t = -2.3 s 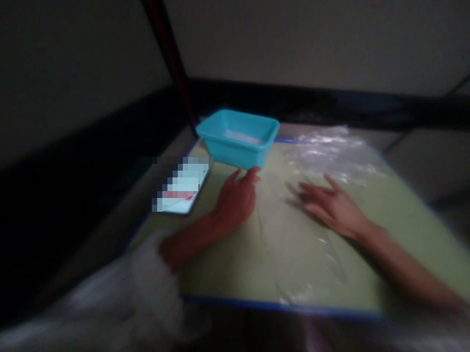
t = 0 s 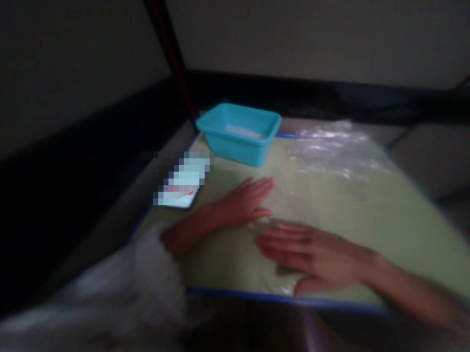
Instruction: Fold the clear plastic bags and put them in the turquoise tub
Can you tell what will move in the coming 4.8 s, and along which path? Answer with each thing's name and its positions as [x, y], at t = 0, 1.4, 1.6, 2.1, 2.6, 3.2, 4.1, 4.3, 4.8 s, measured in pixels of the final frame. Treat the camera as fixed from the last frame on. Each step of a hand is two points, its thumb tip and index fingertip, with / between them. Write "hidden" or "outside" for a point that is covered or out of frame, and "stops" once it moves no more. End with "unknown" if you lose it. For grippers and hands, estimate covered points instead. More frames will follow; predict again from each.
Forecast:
clear plastic bag: [288, 225] [288, 225] [288, 225] [292, 225] [292, 215] [289, 221] [297, 236] [296, 229] [286, 210]
left hand: [269, 213]/[275, 189] [270, 198]/[273, 195] [272, 197]/[276, 197] [277, 231]/[278, 227] [276, 250]/[270, 248] [276, 253]/[268, 247] [281, 277]/[273, 270] [275, 243]/[278, 240] [268, 197]/[266, 195]
right hand: [292, 298]/[259, 253] [346, 290]/[341, 297] [349, 292]/[350, 305] [344, 261]/[342, 264] [336, 240]/[335, 238] [326, 259]/[307, 234] [343, 266]/[348, 260] [339, 232]/[332, 234] [315, 199]/[310, 193]

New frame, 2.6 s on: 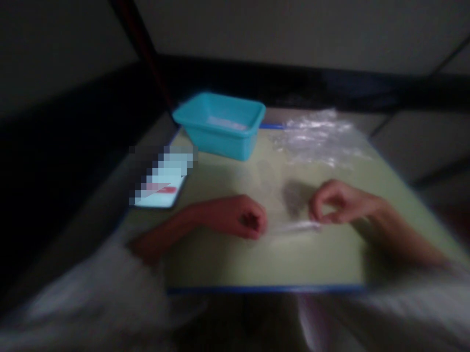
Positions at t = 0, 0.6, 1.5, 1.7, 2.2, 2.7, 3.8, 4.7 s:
clear plastic bag: [279, 207] [277, 213] [283, 228] [283, 221] [275, 203] [273, 206] [270, 205] [270, 199]
left hand: [263, 243]/[258, 241] [261, 247]/[255, 241] [266, 270]/[259, 264] [260, 237]/[264, 234] [254, 191]/[252, 189] [252, 187]/[246, 187] [249, 190]/[250, 177] [246, 183]/[250, 170]
right hand: [321, 228]/[320, 227] [312, 247]/[294, 225] [326, 254]/[332, 247] [322, 221]/[316, 223] [301, 190]/[296, 185] [302, 203]/[300, 178] [294, 193]/[294, 178] [295, 190]/[295, 176]

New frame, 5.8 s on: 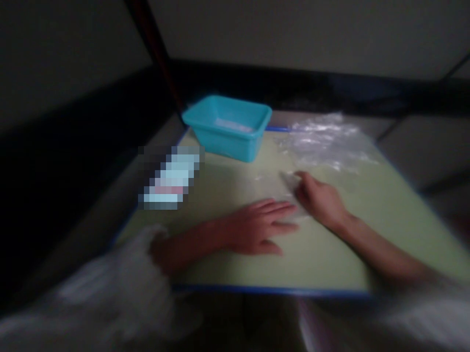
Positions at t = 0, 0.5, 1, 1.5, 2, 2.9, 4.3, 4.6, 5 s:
left hand: [283, 257]/[300, 230] [285, 260]/[294, 215] stops
right hand: [300, 191]/[295, 176] [306, 197]/[308, 185] [306, 200]/[307, 189] [301, 194]/[303, 196] [301, 191]/[306, 192] [298, 202]/[297, 184] [316, 199]/[306, 183] [312, 204]/[304, 180] [306, 211]/[300, 179]

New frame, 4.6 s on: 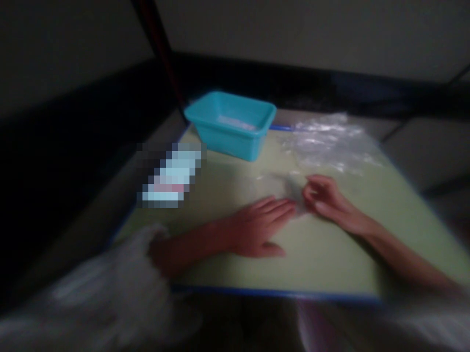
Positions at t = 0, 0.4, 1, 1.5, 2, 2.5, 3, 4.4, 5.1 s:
left hand: [288, 259]/[298, 215] [288, 258]/[298, 214] [288, 258]/[296, 216] [287, 259]/[300, 218] [286, 259]/[301, 225] [287, 259]/[302, 227] [285, 244]/[295, 215] [258, 223]/[270, 189] [277, 215]/[281, 191]
right hand: [316, 206]/[309, 181] [310, 213]/[305, 181] [303, 215]/[301, 180] [317, 207]/[308, 175] [317, 196]/[309, 186] [299, 185]/[303, 174] [303, 185]/[299, 171] [293, 209]/[291, 180] [288, 211]/[285, 180]

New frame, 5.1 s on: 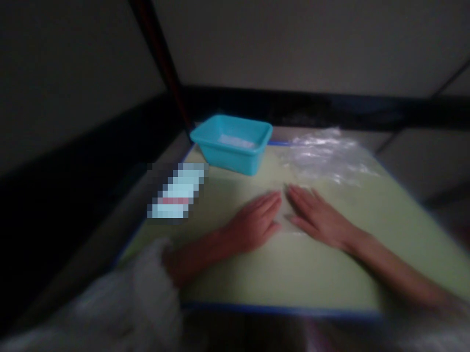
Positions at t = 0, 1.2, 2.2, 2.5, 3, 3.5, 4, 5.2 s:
clear plastic bag: [281, 209] [281, 209] [281, 209] [281, 209] [281, 209] [285, 208] [288, 201] [288, 220]
left hand: [279, 227]/[282, 203] [277, 230]/[279, 203] [271, 226]/[271, 199] [271, 225]/[270, 199] [274, 229]/[278, 219] [273, 232]/[275, 222] [269, 223]/[276, 216] [270, 201]/[262, 203]
right hand: [290, 223]/[285, 192] [302, 236]/[293, 191] [310, 216]/[299, 196] [310, 218]/[299, 196] [313, 239]/[315, 239] [316, 228]/[317, 234] [323, 206]/[314, 205] [311, 191]/[315, 199]

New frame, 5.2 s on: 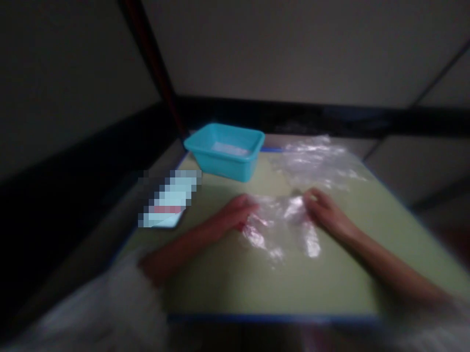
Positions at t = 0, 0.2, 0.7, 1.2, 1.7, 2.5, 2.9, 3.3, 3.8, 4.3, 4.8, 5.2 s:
right hand: [303, 196]/[308, 204] [305, 195]/[310, 202] [304, 219]/[310, 222] [307, 220]/[299, 211] [305, 252]/[285, 203] [290, 247]/[280, 199] [288, 245]/[278, 200] [301, 238]/[287, 210] [310, 255]/[316, 261] [307, 251]/[319, 259] stops

